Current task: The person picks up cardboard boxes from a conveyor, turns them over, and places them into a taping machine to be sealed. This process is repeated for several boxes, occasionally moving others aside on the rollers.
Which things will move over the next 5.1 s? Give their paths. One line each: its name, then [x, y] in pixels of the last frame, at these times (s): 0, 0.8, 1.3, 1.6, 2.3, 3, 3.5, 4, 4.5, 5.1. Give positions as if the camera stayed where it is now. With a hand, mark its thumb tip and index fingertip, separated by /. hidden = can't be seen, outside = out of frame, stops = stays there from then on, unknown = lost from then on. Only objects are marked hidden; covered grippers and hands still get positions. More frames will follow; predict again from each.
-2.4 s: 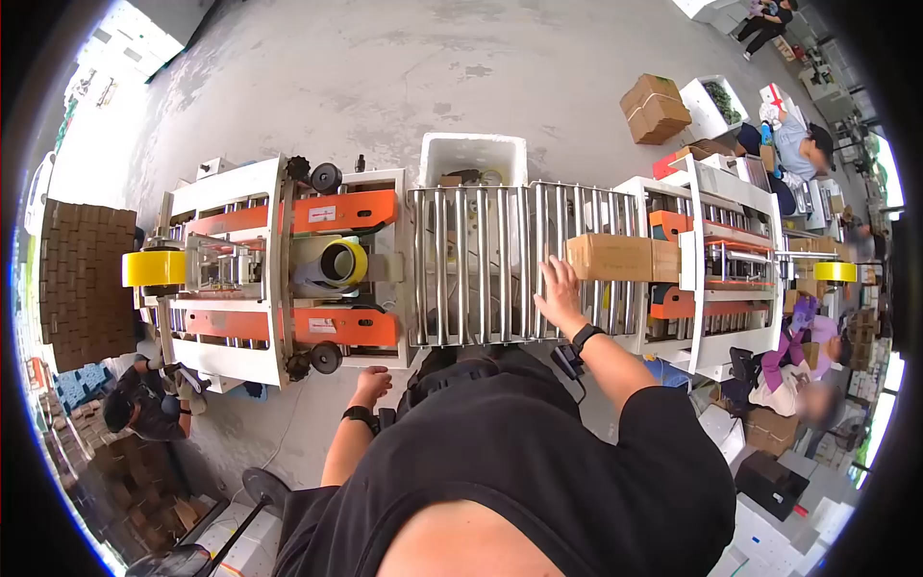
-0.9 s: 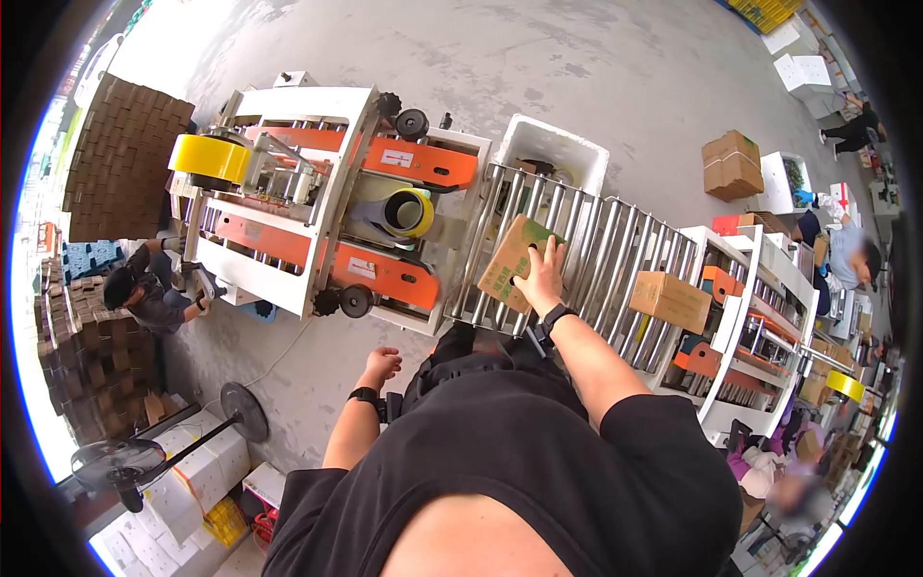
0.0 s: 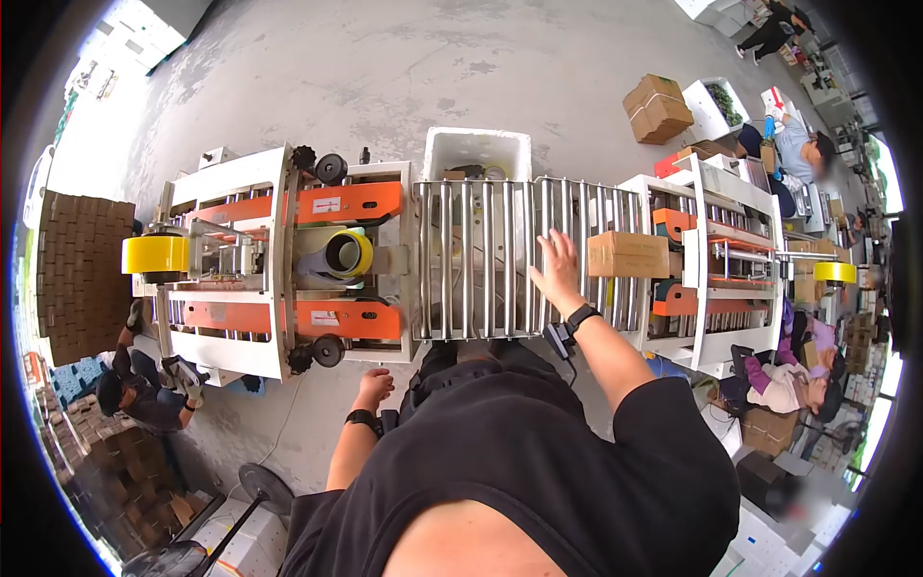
brown carton with green print: [627, 255] [563, 258] [490, 254] [479, 251] [398, 260] hidden hidden hidden hidden hidden
brown carton with green print: hidden [639, 256] [639, 256] [639, 256] [639, 256] [639, 256] [635, 252] [547, 255] [525, 256] [513, 250]
left hand: [391, 378]/[389, 372] [408, 388]/[403, 381] [402, 395]/[398, 387] [392, 398]/[387, 390] [371, 405]/[368, 398] [391, 385]/[388, 377] [402, 390]/[398, 382] [412, 383]/[408, 375] [404, 391]/[400, 383] [386, 397]/[383, 392]
right hand: [532, 270]/[541, 238] [539, 278]/[521, 249] [503, 278]/[496, 242] [486, 273]/[482, 232] [406, 277]/[399, 239] [558, 258]/[576, 213] [630, 267]/[631, 220] [533, 271]/[515, 256] [527, 271]/[534, 237] [512, 266]/[511, 232]

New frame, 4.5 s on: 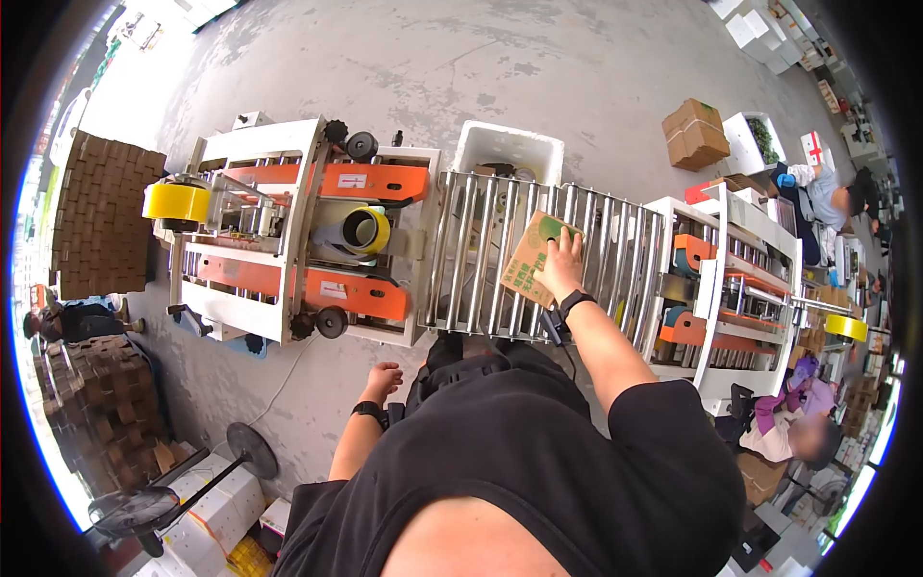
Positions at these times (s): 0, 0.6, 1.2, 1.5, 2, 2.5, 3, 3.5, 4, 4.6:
brown carton with green print: [541, 260] [529, 251] [463, 248] [399, 244] hidden hidden hidden hidden hidden hidden
brown carton with green print: hidden hidden hidden hidden hidden hidden [684, 288] [654, 278] [607, 281] [596, 262]
left hand: [400, 374]/[397, 366] [381, 377]/[379, 372] [360, 378]/[358, 373] [358, 381]/[356, 375] [373, 364]/[371, 358] [406, 338]/[405, 333] [408, 343]/[411, 334] [415, 346]/[415, 343] [415, 371]/[416, 363] [407, 367]/[406, 362]
right hand: [539, 274]/[551, 241] [526, 267]/[529, 232] [458, 263]/[463, 228] [406, 258]/[404, 224] [506, 312]/[514, 300] [553, 347]/[565, 339] [597, 318]/[623, 300] [645, 297]/[657, 263] [601, 282]/[579, 256] [591, 265]/[622, 253]

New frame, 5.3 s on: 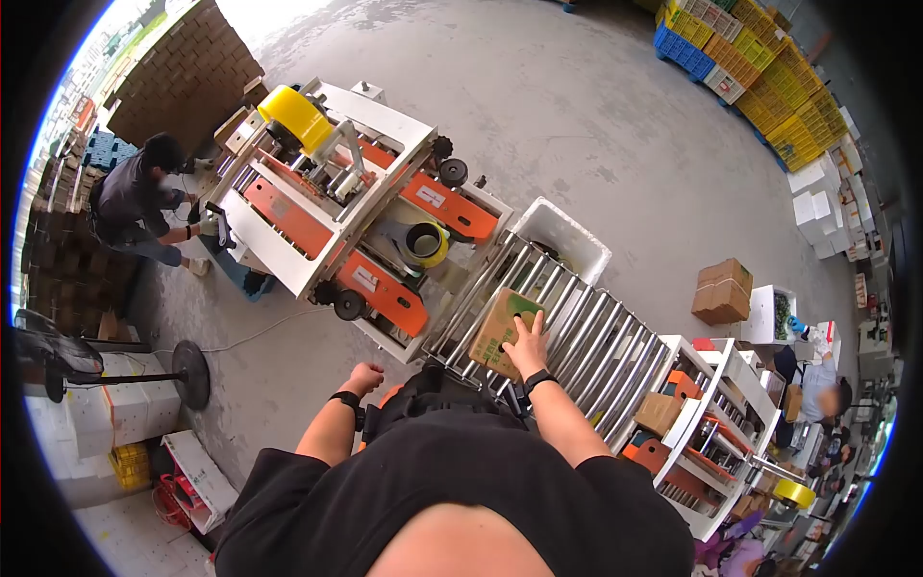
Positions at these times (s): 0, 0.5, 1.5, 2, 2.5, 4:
brown carton with green print: [506, 333] [456, 276] hidden hidden hidden hidden
brown carton with green print: [658, 414] [658, 414] [640, 400] [635, 395] [567, 356] [448, 266]
left hand: [379, 381]/[381, 375] [347, 407]/[347, 401] [405, 361]/[410, 354] [403, 374]/[406, 369] [397, 371]/[400, 364] [351, 383]/[353, 377]
right hand: [505, 347]/[519, 321] [455, 286]/[472, 258] [627, 417]/[657, 390] [629, 391]/[647, 369] [520, 358]/[523, 356] [446, 287]/[463, 259]

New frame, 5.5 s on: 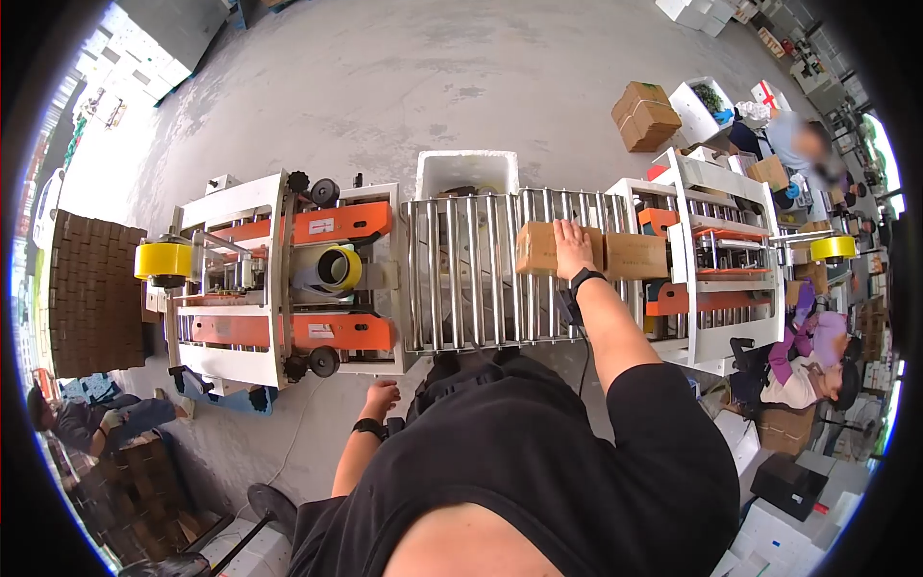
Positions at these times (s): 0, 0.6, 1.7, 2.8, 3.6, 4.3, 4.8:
brown carton with green print: [560, 248] [486, 286] [440, 285] hidden hidden hidden hidden
brown carton with green print: [635, 255] [635, 255] [635, 255] [635, 255] [493, 288] [480, 287] [401, 275]
brown carton with green print: hidden hidden hidden [578, 249] [578, 249] [593, 243] [600, 245]
left hand: [397, 389]/[396, 383] [394, 395]/[394, 390] [369, 419]/[370, 414] [370, 406]/[371, 400] [384, 394]/[385, 387] [501, 311]/[511, 279] [423, 284]/[422, 252]
right hand: [561, 259]/[556, 223] [491, 276]/[519, 243] [412, 303]/[410, 268] [425, 276]/[427, 246] [484, 282]/[461, 273] [601, 276]/[628, 248] [608, 292]/[626, 244]

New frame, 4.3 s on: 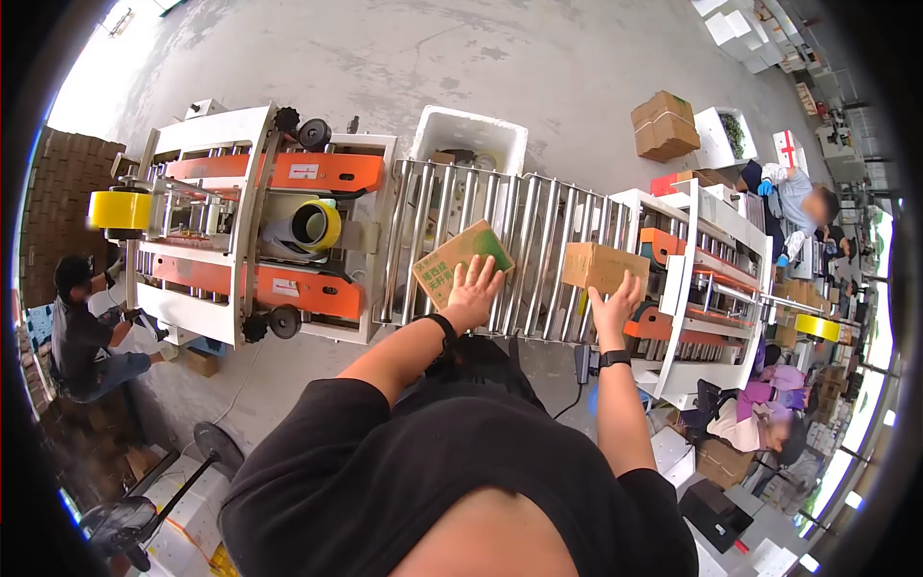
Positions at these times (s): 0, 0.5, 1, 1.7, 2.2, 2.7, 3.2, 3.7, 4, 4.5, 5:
brown carton with green print: [461, 264] [385, 239] [364, 242] [363, 233] hidden hidden hidden hidden hidden hidden hidden
brown carton with green print: [606, 270] [607, 267] [605, 262] [528, 243] [457, 275] [414, 272] [361, 239] hidden hidden hidden hidden
brown carton with green print: hidden hidden hidden [617, 274] [617, 274] [617, 274] [617, 274] [617, 274] [613, 277] [606, 273] [457, 308]
left hand: [483, 304]/[501, 272] [406, 257]/[410, 223] [396, 268]/[396, 234] [395, 236]/[385, 206] [475, 314]/[462, 258] [448, 277]/[435, 243] [415, 278]/[397, 240] [413, 285]/[413, 255] [428, 318]/[428, 316] [424, 319]/[425, 311] [436, 302]/[421, 270]
right hand: [594, 290]/[629, 270] [594, 304]/[625, 262] [611, 289]/[623, 242] [562, 275]/[573, 229] [529, 281]/[508, 230] [469, 260]/[481, 220] [413, 237]/[425, 213] [400, 217]/[413, 190] [585, 268]/[617, 230] [602, 294]/[624, 251] [468, 296]/[448, 266]

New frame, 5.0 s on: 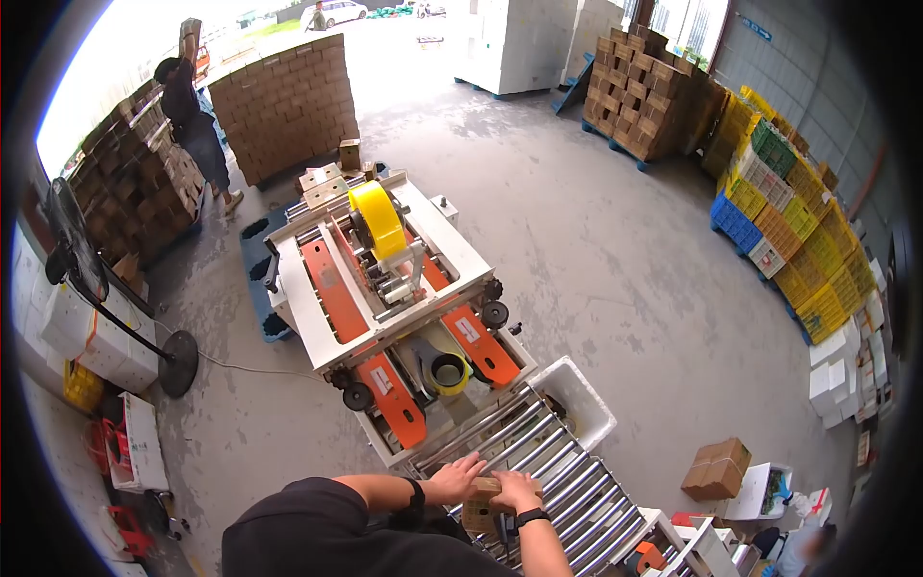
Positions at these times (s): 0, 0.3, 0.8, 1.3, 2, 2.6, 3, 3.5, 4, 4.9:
brown carton with green print: [485, 503] [504, 487] [480, 423] hidden hidden hidden hidden hidden hidden hidden
brown carton with green print: hidden hidden [607, 560] [607, 560] [605, 561] [531, 514] [517, 488] [494, 442] [461, 385] hidden
left hand: [474, 489]/[485, 462] [465, 506]/[488, 488] [455, 454]/[462, 433] [451, 466]/[462, 457] [447, 500]/[451, 496] [456, 497]/[474, 476] [472, 507]/[499, 492] [461, 485]/[478, 465] [441, 452]/[459, 433] [444, 497]/[451, 489]
right hand: [493, 503]/[497, 474] [518, 494]/[551, 483] [494, 433]/[522, 428] [518, 463]/[539, 450] [574, 568]/[622, 538] [496, 522]/[496, 488] [524, 506]/[558, 492] [505, 466]/[538, 450] [473, 422]/[501, 407] [531, 569]/[543, 569]

